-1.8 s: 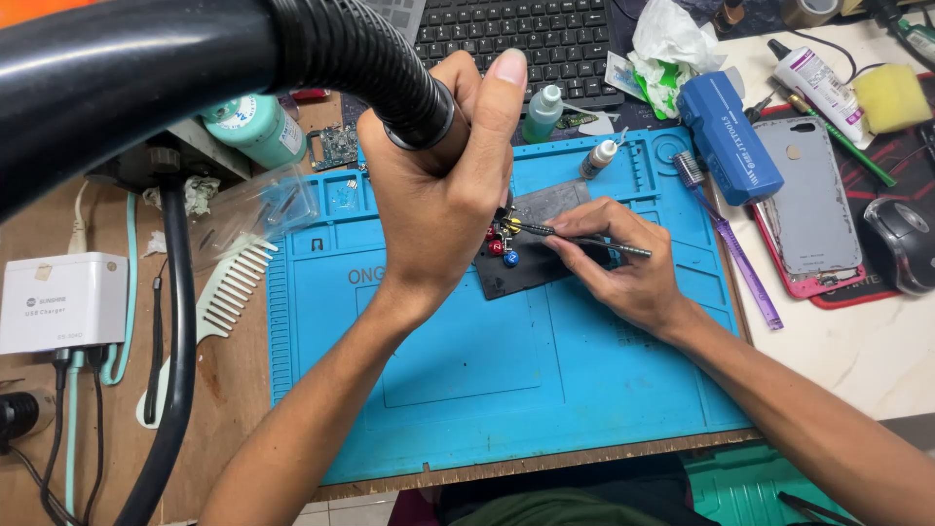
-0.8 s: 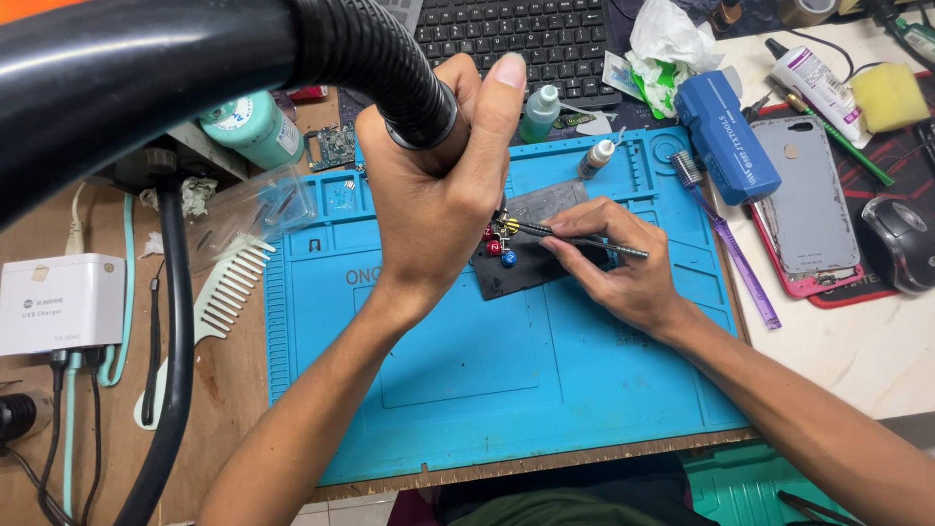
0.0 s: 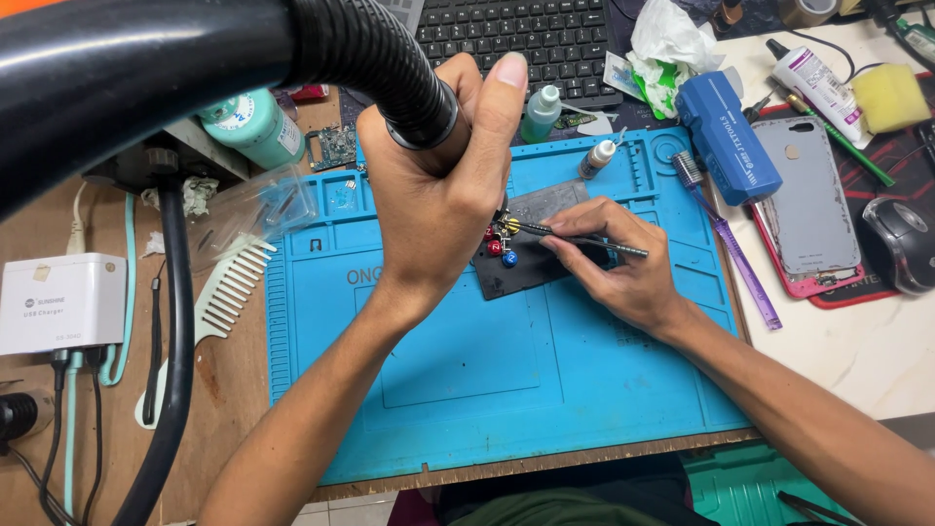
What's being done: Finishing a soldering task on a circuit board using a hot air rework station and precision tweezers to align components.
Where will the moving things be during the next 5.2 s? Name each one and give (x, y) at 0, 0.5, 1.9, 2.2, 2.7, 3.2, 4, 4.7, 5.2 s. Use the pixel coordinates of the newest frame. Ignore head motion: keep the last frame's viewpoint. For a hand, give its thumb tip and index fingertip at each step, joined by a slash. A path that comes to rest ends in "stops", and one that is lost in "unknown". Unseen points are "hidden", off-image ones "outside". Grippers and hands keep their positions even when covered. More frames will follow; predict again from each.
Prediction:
left hand: (514, 66)/(452, 166) (516, 64)/(454, 164) (319, 108)/(319, 201) (208, 134)/(232, 225) (87, 148)/(144, 231) (78, 147)/(137, 230) (104, 149)/(165, 218) (152, 136)/(197, 205) (321, 121)/(335, 204)
right hand: (547, 245)/(559, 236) (545, 244)/(558, 236) (559, 231)/(570, 213) (539, 230)/(546, 208) (370, 207)/(381, 193) (340, 187)/(354, 173) (342, 184)/(354, 173) (454, 203)/(456, 193) (566, 229)/(562, 214)

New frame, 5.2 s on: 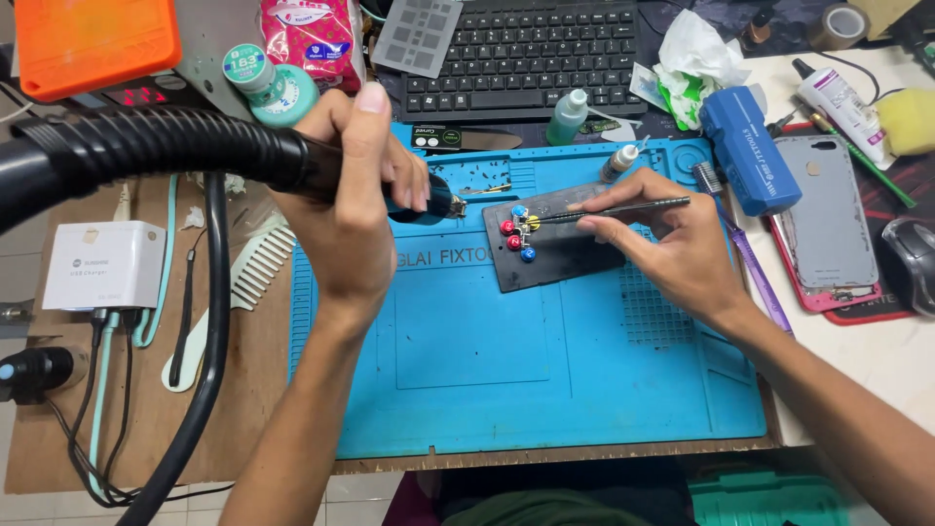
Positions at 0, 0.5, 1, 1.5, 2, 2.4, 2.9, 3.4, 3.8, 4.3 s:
left hand: (375, 96)/(378, 176) (507, 102)/(476, 187) (542, 101)/(496, 187) (539, 109)/(494, 190) (532, 103)/(490, 190) (526, 107)/(483, 187) stops
right hand: (585, 225)/(583, 211) (592, 244)/(596, 228) (591, 240)/(596, 226) (590, 240)/(592, 225) (591, 240)/(597, 225) (588, 244)/(593, 228) stops

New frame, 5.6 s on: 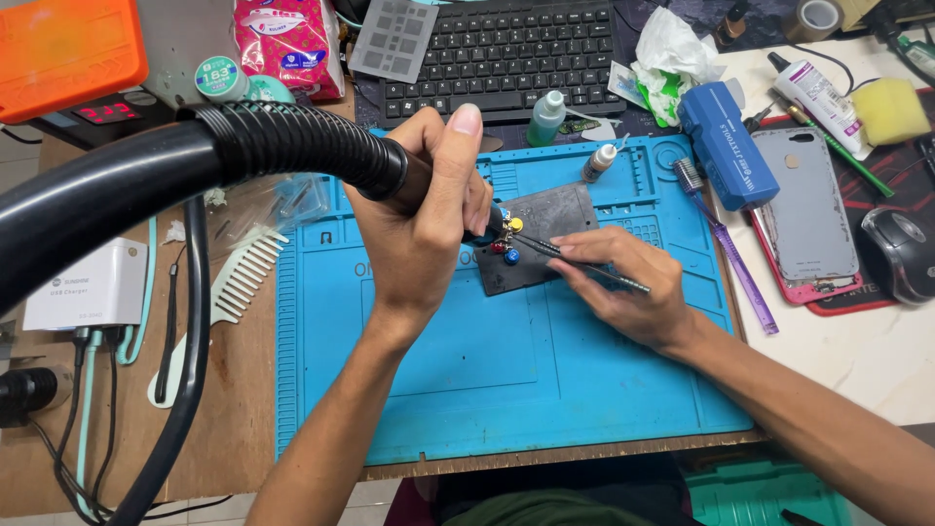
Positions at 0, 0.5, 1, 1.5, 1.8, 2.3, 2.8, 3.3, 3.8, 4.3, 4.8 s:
right hand: (553, 272)/(564, 255) (545, 277)/(559, 260) (544, 276)/(558, 259) (544, 275)/(557, 262) (544, 274)/(558, 261) (546, 273)/(562, 261) (545, 274)/(560, 262) (572, 243)/(583, 226) (567, 248)/(577, 231) stops

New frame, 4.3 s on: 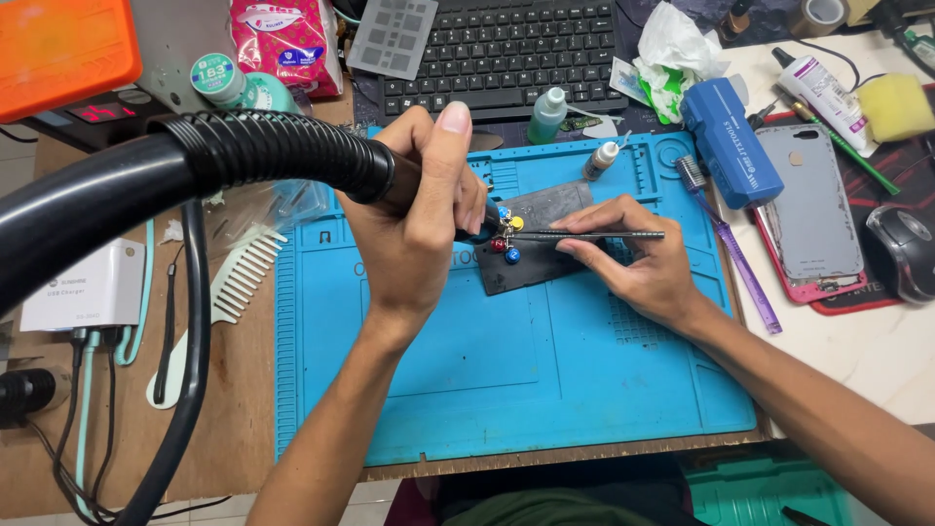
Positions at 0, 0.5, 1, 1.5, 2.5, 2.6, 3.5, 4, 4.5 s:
left hand: (462, 113)/(436, 199) (465, 116)/(436, 196) (465, 117)/(437, 197) (465, 114)/(442, 197) (438, 108)/(424, 192) (433, 107)/(420, 192) (106, 135)/(151, 199) (139, 138)/(183, 200) (145, 140)/(190, 200)
right hand: (563, 249)/(574, 231) (564, 249)/(572, 232) (563, 250)/(573, 234) (563, 250)/(573, 234) (588, 220)/(603, 209) (586, 220)/(601, 209) (526, 209)/(534, 193) (370, 176)/(382, 164) (357, 179)/(365, 168)

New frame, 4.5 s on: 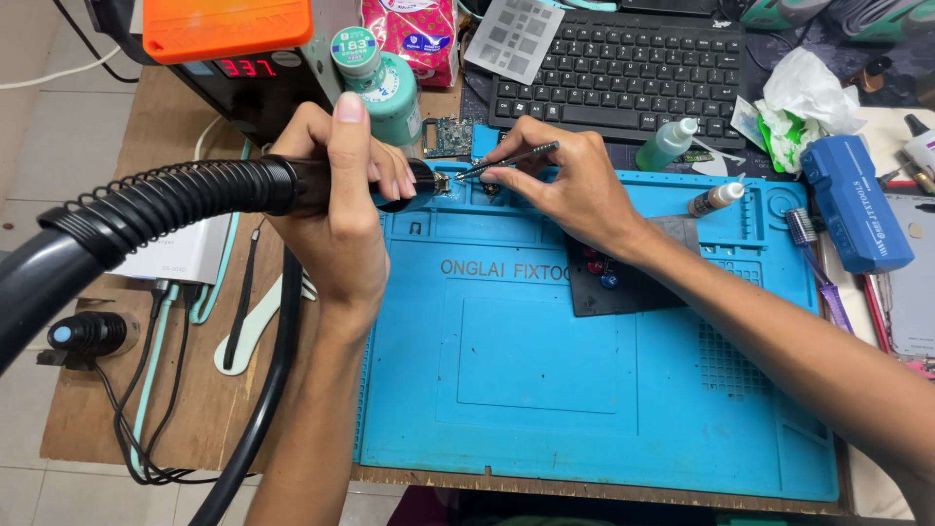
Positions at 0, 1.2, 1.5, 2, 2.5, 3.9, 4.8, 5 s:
left hand: (350, 105)/(367, 173) (347, 107)/(362, 180) (351, 110)/(365, 180) (351, 109)/(369, 180) (476, 128)/(461, 202) (715, 119)/(655, 203) (711, 122)/(643, 206) (709, 120)/(642, 204)
right hand: (481, 175)/(490, 165) (478, 173)/(486, 162) (481, 173)/(489, 163) (537, 200)/(540, 182) (684, 267)/(693, 248) (658, 299)/(678, 284) (694, 260)/(702, 251) (686, 265)/(699, 254)

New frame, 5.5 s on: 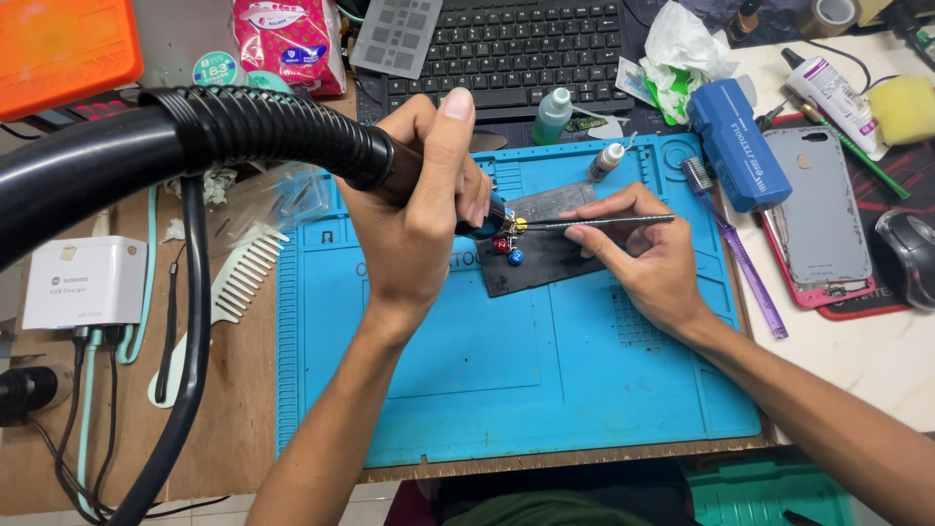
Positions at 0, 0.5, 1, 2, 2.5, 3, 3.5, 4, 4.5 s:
left hand: (465, 103)/(441, 188) (452, 97)/(433, 188) (455, 100)/(433, 188) (455, 101)/(433, 189) (449, 99)/(430, 189) (406, 108)/(401, 196) (192, 122)/(233, 203) (60, 143)/(130, 212) (66, 147)/(128, 218)
right hand: (573, 232)/(580, 218) (570, 234)/(581, 221) (572, 234)/(583, 221) (574, 238)/(584, 221) (572, 236)/(583, 223) (576, 232)/(585, 220) (520, 199)/(531, 189) (409, 188)/(418, 175) (362, 187)/(374, 176)

